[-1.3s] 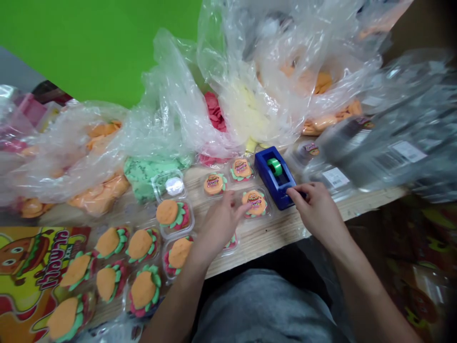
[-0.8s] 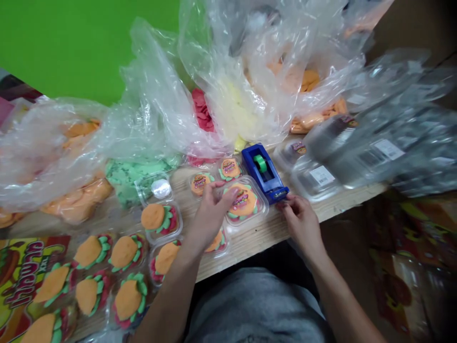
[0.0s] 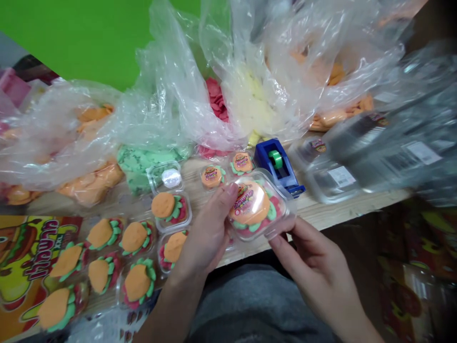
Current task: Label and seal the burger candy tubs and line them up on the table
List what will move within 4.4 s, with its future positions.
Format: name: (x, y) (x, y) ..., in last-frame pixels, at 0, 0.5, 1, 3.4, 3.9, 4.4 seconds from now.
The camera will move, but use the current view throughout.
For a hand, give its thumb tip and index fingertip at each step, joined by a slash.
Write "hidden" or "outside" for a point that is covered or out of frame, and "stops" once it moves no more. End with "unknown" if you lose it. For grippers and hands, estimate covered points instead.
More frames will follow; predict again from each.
burger candy tub: (242, 163) (242, 163) (244, 163) (245, 171) (246, 169) (231, 134)
left hand: (235, 183)/(248, 187) (258, 208)/(249, 202) (248, 163)/(238, 165) (250, 168)/(244, 165) (255, 166)/(247, 156) unknown
right hand: (270, 235)/(276, 251) (306, 192)/(301, 186) (297, 203)/(294, 210) unknown

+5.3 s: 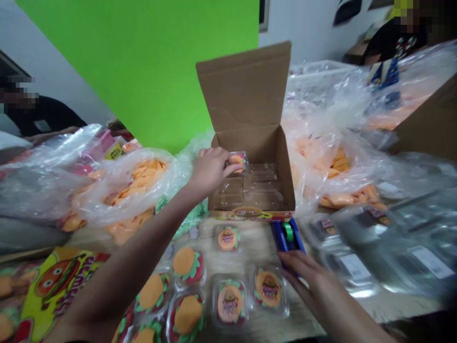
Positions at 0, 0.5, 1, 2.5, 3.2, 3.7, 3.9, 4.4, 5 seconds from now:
burger candy tub: (229, 302) (229, 302) (229, 302) (233, 307) (262, 180) stops
burger candy tub: (268, 289) (265, 293) (284, 299) (261, 163) stops
burger candy tub: (228, 238) (228, 240) (230, 237) (236, 183) stops
burger candy tub: (187, 264) (187, 264) (187, 264) (187, 264) (187, 264) (187, 264) (187, 264) (187, 264) (200, 278)
left hand: (239, 170)/(229, 167) (233, 247)/(229, 232) (229, 250)/(235, 213) (200, 229)/(203, 228) (213, 216)/(218, 205) (174, 285)/(214, 279) (164, 274)/(173, 265) (187, 224)/(189, 225) (189, 231)/(192, 228)
right hand: (288, 269)/(276, 259) (266, 313)/(266, 281) (277, 288)/(271, 280) (234, 325)/(231, 289) (263, 185)/(260, 168) (212, 309)/(201, 274) (234, 275)/(226, 266) (208, 274)/(204, 271) (223, 259)/(210, 258)

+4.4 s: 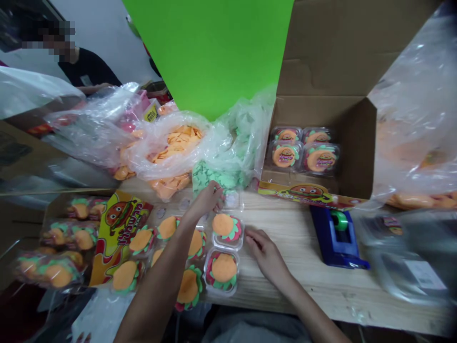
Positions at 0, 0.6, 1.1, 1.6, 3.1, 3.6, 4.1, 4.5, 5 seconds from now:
burger candy tub: (226, 229) (247, 240) (282, 278) (299, 303) (296, 319) (302, 315) (297, 335) (305, 337) (295, 294)
left hand: (226, 189)/(225, 191) (232, 196)/(233, 194) (273, 313)/(267, 255) (278, 312)/(271, 259) outside unknown
right hand: (248, 237)/(242, 234) (269, 228)/(252, 224) (312, 260)/(288, 246) (336, 287)/(306, 270) (352, 291)/(310, 265) (362, 298)/(302, 262) (331, 311)/(306, 282) (329, 305)/(307, 282) (350, 293)/(307, 266)

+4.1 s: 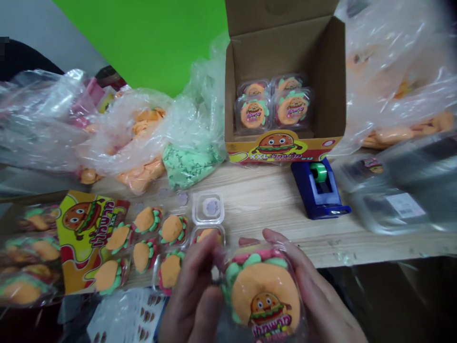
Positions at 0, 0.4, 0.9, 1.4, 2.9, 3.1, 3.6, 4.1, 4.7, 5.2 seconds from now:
burger candy tub: (263, 295) (272, 296) (262, 254) (258, 248) (248, 246) (245, 247) (248, 249) (253, 243) (267, 250) (264, 259)
left hand: (215, 289)/(218, 243) (216, 265)/(238, 252) (197, 293)/(228, 239) (232, 265)/(236, 235) (195, 242)/(222, 231) (202, 249)/(220, 230) (206, 248)/(218, 229) (222, 249)/(232, 231) (224, 259)/(212, 231) (225, 266)/(223, 241)
right hand: (298, 262)/(271, 238) (302, 257)/(279, 239) (322, 238)/(277, 222) (322, 237)/(269, 223) (274, 235)/(260, 219) (277, 233)/(258, 216) (271, 250)/(261, 213) (280, 229)/(266, 204) (294, 237)/(280, 218) (298, 243)/(277, 226)

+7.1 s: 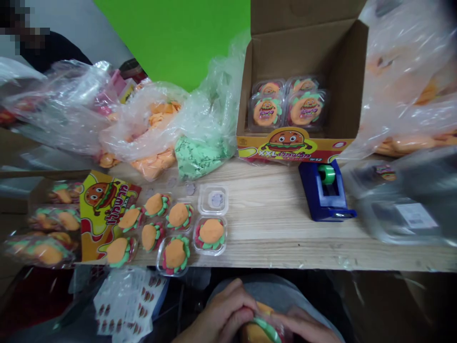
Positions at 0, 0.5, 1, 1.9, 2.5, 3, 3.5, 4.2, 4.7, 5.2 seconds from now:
burger candy tub: (261, 327) (270, 330) (274, 339) (270, 296) (267, 176) stops
burger candy tub: (211, 233) (211, 233) (211, 233) (211, 233) (211, 233) (232, 231) (234, 221) (240, 220) (257, 240) (252, 238)
left hand: (253, 311)/(257, 323) (258, 307)/(251, 312) (265, 303)/(261, 310) (263, 263)/(270, 272) (216, 185)/(216, 186) (217, 213)/(218, 198) (214, 204)/(215, 195) (213, 182)/(217, 182) (241, 240)/(241, 216) (248, 258)/(232, 230)

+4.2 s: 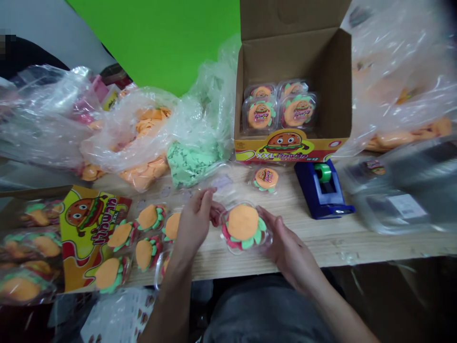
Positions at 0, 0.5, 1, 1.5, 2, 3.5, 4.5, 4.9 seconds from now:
burger candy tub: (243, 227) (265, 248) (258, 245) (261, 249) (259, 260) (266, 258) (284, 257) (281, 250)
left hand: (213, 189)/(216, 189) (249, 249)/(247, 224) (257, 267)/(239, 239) (252, 270)/(255, 250) (249, 277)/(252, 260) (266, 309)/(242, 244) (250, 294)/(241, 253) (239, 274)/(239, 252)
right hand: (277, 218)/(256, 212) (286, 237)/(265, 217) (289, 255)/(274, 217) (290, 235)/(273, 214) (289, 244)/(272, 219) (292, 233)/(270, 218) (316, 239)/(302, 223) (315, 240)/(296, 221)

